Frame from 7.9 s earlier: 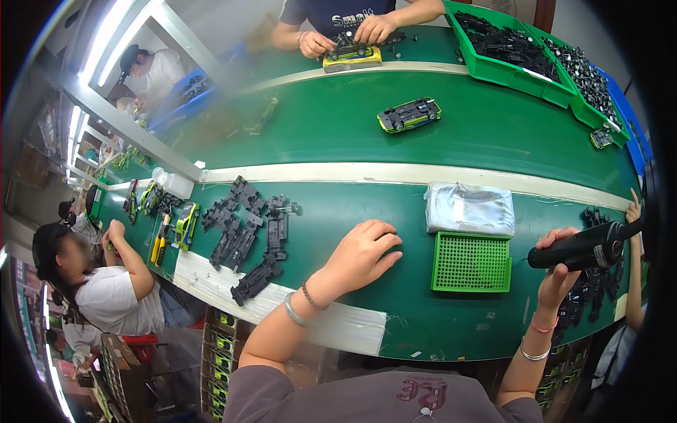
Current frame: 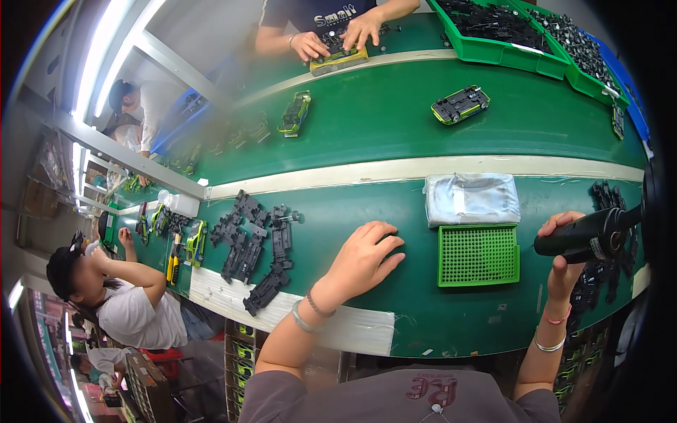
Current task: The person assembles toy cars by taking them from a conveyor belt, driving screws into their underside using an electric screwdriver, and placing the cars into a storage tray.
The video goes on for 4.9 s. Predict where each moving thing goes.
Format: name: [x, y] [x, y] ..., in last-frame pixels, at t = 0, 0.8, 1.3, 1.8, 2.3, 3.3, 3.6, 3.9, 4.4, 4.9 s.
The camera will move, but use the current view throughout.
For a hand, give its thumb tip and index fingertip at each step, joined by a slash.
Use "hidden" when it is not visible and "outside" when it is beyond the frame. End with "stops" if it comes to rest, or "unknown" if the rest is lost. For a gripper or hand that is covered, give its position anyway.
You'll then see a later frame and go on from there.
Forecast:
black electric screwdriver: [584, 237] [592, 226] [593, 216] [589, 205] [600, 218] [572, 236] [570, 237] [572, 230] [582, 150] [555, 137]
lime-green toy car with black underside: [337, 49] [337, 49] [385, 101] [429, 121] [494, 200] [482, 199] [483, 199] [483, 201] [488, 197] [486, 195]
left hand: [400, 256]/[399, 243] [397, 248]/[397, 236] [375, 118]/[371, 98] [414, 143]/[409, 123] [460, 214]/[466, 190] [465, 212]/[471, 191] stops
right hand: [556, 265]/[562, 218] [584, 257]/[564, 214] [594, 245]/[561, 213] [587, 236]/[558, 207] [598, 260]/[564, 212] [575, 292]/[515, 233] [560, 294]/[500, 236] [577, 293]/[512, 232] [603, 188]/[538, 149] [574, 154]/[516, 151]

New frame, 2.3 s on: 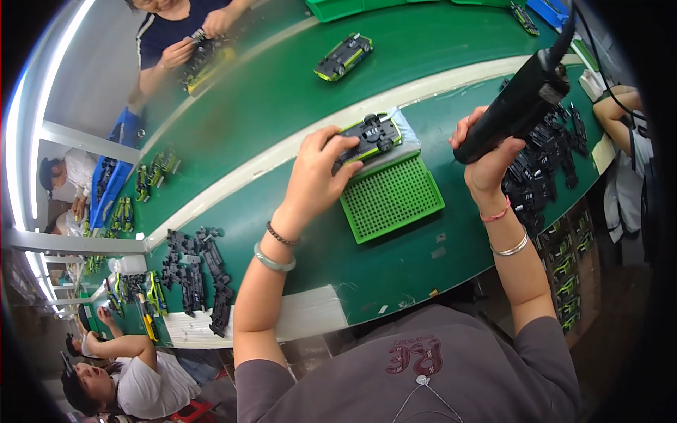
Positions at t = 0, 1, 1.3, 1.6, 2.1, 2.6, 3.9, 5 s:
black electric screwdriver: [513, 108] [476, 138] [471, 140] [470, 132] [449, 44] [413, 46] [490, 145] [349, 54]
lime-green toy car with black underside: [365, 140] [351, 145] [351, 145] [351, 146] [353, 140] [350, 139] [350, 145] [321, 158]
left hand: [356, 166]/[352, 142] [361, 162]/[356, 140] [360, 163]/[356, 140] [361, 163]/[357, 140] [360, 165]/[357, 142] [360, 165]/[357, 141] [358, 163]/[357, 138] [329, 178]/[317, 142]
right hand: [528, 152]/[470, 118] [508, 196]/[412, 162] [482, 207]/[397, 172] [506, 197]/[405, 162] [489, 71]/[403, 68] [437, 53]/[381, 81] [523, 204]/[422, 172] [418, 85]/[309, 96]

